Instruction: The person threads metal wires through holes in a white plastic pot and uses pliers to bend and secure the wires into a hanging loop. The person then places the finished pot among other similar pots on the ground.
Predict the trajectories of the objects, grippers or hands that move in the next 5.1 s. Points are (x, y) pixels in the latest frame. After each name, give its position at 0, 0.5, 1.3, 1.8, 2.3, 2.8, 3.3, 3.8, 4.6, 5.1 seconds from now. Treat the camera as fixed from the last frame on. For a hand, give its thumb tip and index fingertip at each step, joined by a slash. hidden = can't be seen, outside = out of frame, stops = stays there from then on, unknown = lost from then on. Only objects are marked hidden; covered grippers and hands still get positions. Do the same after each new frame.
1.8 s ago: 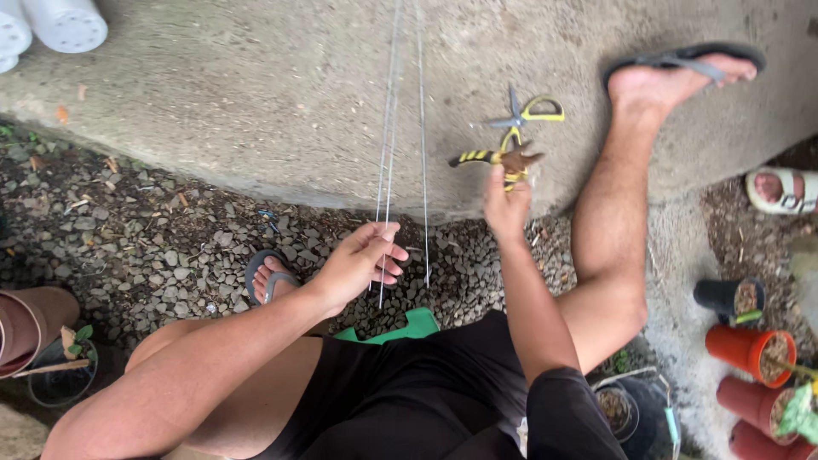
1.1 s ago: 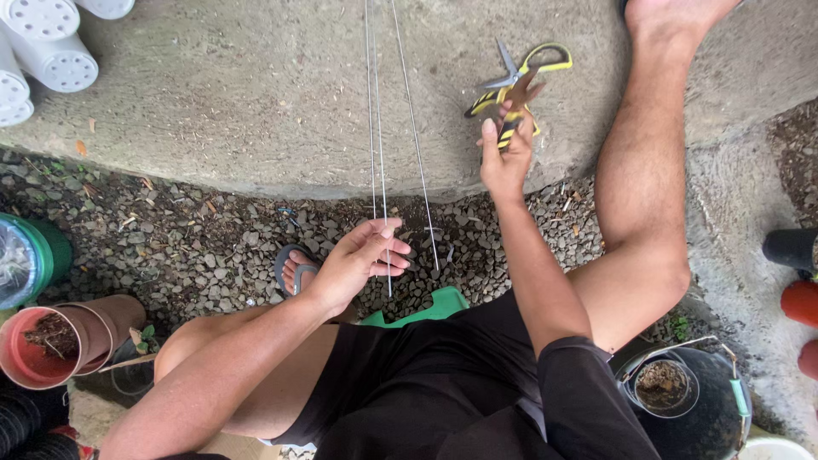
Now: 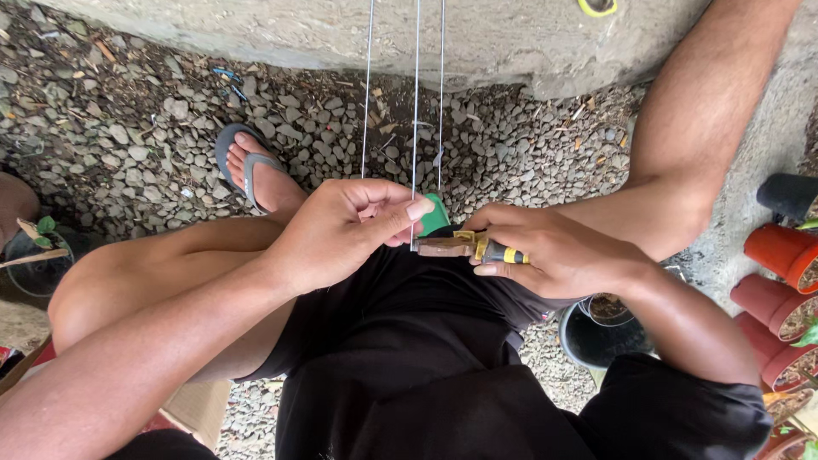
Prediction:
yellow and black pliers: (476, 248) (476, 252) (474, 250) (469, 250) (477, 230) (466, 241) (446, 251) (447, 254) (444, 254) (446, 229)
thin metal wire: (415, 125) (418, 124) (412, 119) (415, 118) (417, 123) (398, 115) (366, 113) (374, 116) (382, 119) (376, 110)
left hand: (417, 209)/(432, 211) (418, 221)/(432, 219) (413, 215)/(429, 215) (415, 216)/(426, 216) (416, 220)/(423, 219) (401, 222)/(411, 220) (394, 224)/(401, 223) (395, 228)/(403, 225) (393, 231)/(395, 235) (384, 210)/(389, 214)
right hand: (481, 279)/(478, 255) (480, 282)/(477, 262) (479, 282)/(483, 263) (471, 279)/(489, 259) (496, 217)/(505, 212) (468, 271)/(472, 260) (457, 271)/(456, 282) (462, 268)/(489, 281) (446, 276)/(464, 280) (453, 245)/(456, 250)

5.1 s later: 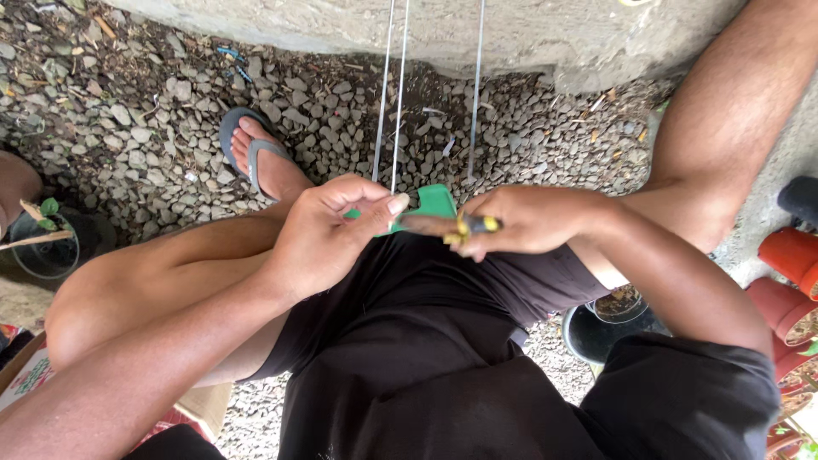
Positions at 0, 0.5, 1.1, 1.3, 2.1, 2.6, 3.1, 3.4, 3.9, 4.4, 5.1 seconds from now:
yellow and black pliers: (458, 227) outside outside outside outside outside outside outside (587, 63) (479, 234) (480, 236)
thin metal wire: (399, 115) (387, 99) (327, 67) (331, 59) outside stops
thin metal wire: (383, 92) (383, 92) (415, 77) (455, 88) (368, 53) (424, 32) (442, 21) (438, 35) (414, 70) (405, 95) (405, 103)
thin metal wire: (477, 92) (477, 92) (421, 72) (466, 89) (385, 51) (418, 82) stops
left hand: (395, 208)/(400, 211) (364, 183)/(376, 185) (337, 159)/(352, 162) (334, 150)/(349, 156) (384, 111)/(384, 101) (397, 133)/(409, 114) (412, 154)/(428, 138) (416, 161)/(436, 145) (409, 174)/(428, 167) (415, 193)/(427, 199) (412, 196)/(426, 200)
right hand: (465, 245)/(467, 248) outside (428, 93)/(389, 88) (463, 110)/(431, 101) (363, 144)/(353, 133) (528, 29)/(556, 10) outside outside (571, 78)/(536, 72) (478, 265)/(476, 235) (481, 266)/(472, 235)

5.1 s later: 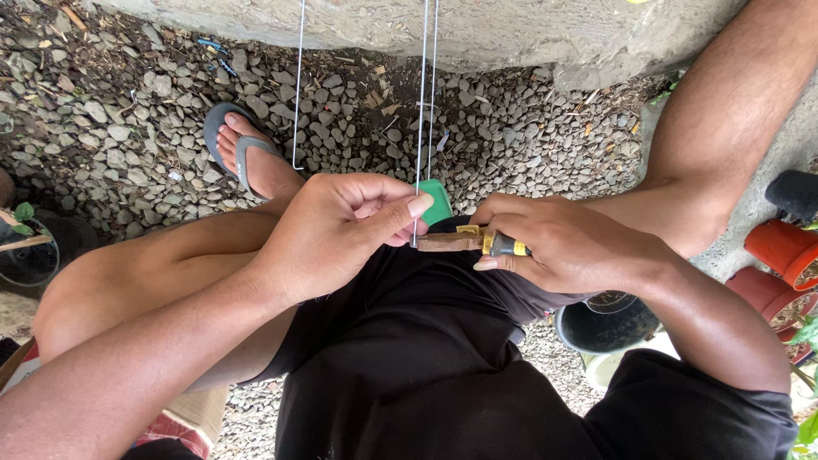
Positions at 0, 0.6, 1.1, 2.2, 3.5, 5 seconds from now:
yellow and black pliers: (483, 240) (486, 242) (485, 246) (473, 239) (455, 255) (450, 251)
thin metal wire: (421, 123) (421, 129) (422, 139) (415, 125) (400, 142) (400, 142)
left hand: (416, 205)/(429, 206) (419, 206)/(432, 209) (417, 210)/(431, 210) (413, 208)/(423, 212) (394, 224)/(404, 222) (391, 225)/(396, 222)
right hand: (484, 271)/(474, 238) (489, 273)/(485, 241) (491, 274)/(486, 241) (467, 261)/(505, 234) (464, 274)/(465, 294) (442, 274)/(476, 279)

